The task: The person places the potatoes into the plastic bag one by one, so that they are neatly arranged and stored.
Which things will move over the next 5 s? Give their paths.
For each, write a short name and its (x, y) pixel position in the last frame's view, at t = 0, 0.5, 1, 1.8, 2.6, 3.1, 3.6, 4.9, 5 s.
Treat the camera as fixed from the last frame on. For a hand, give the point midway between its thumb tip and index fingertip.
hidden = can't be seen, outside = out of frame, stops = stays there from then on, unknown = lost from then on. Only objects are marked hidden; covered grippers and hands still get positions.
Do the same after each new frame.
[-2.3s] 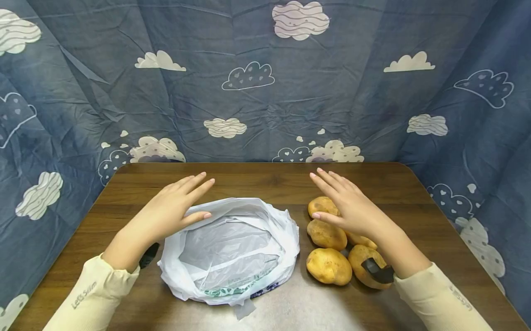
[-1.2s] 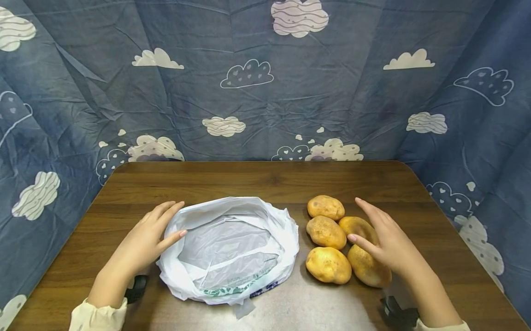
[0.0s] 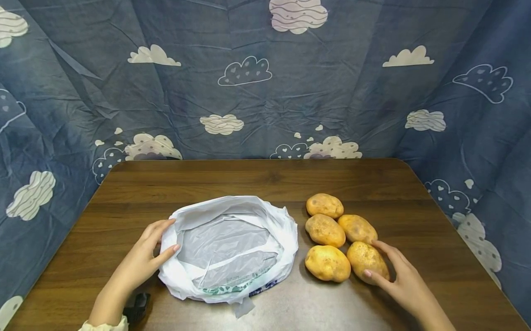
yellow potato: (368, 263) (369, 263) (369, 258) (330, 235) (264, 232) (236, 231) (214, 229) (197, 230) (197, 230)
right hand: (374, 255) (374, 257) (378, 253) (340, 235) (270, 230) (241, 228) (219, 225) (203, 224) (203, 224)

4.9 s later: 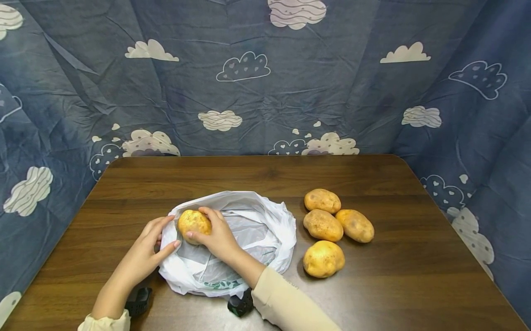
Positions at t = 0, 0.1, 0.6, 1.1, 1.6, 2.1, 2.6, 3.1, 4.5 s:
right hand: (202, 220) (202, 219) (205, 218) (216, 220) (246, 222) (282, 225) (314, 233) (334, 241) (337, 256)

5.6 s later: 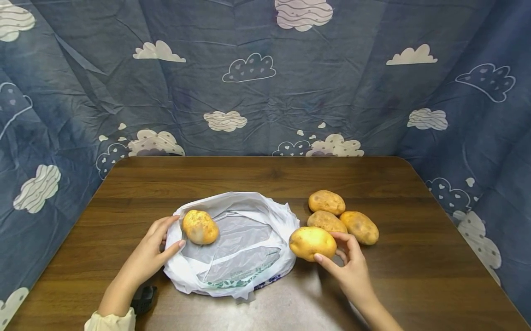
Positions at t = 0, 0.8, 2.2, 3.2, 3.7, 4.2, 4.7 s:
yellow potato: (313, 244) (267, 223) (229, 214) stops
right hand: (330, 244) (282, 223) (242, 214) (243, 214) (253, 212) (276, 211) (300, 213)

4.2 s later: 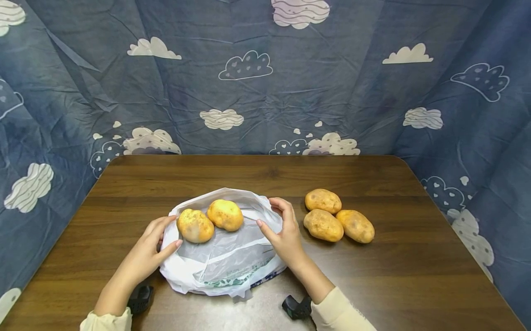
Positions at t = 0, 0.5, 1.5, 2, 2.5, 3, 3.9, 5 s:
yellow potato: (355, 226) (355, 226) (355, 226) (355, 226) (355, 226) (355, 225) (363, 218) (329, 220)
right hand: (272, 210) (297, 212) (349, 216) (370, 219) (374, 221) (370, 225) (378, 222) (346, 226)

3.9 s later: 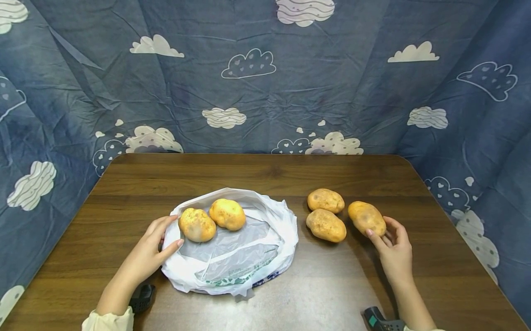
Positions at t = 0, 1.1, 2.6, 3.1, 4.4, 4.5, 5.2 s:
yellow potato: (367, 219) (333, 221) (235, 238) (214, 246) (200, 258) stops
right hand: (382, 223) (350, 227) (252, 241) (229, 246) (214, 252) (215, 251) (235, 239)

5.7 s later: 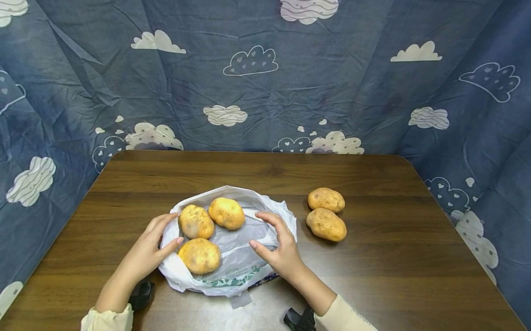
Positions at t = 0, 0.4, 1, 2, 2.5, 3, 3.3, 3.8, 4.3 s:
brownish potato: (326, 224) (326, 224) (326, 224) (326, 223) (327, 224) (328, 222) (329, 220) (322, 218) (300, 219)
right hand: (262, 227) (288, 222) (319, 219) (341, 222) (341, 222) (343, 222) (345, 221) (339, 221) (317, 223)

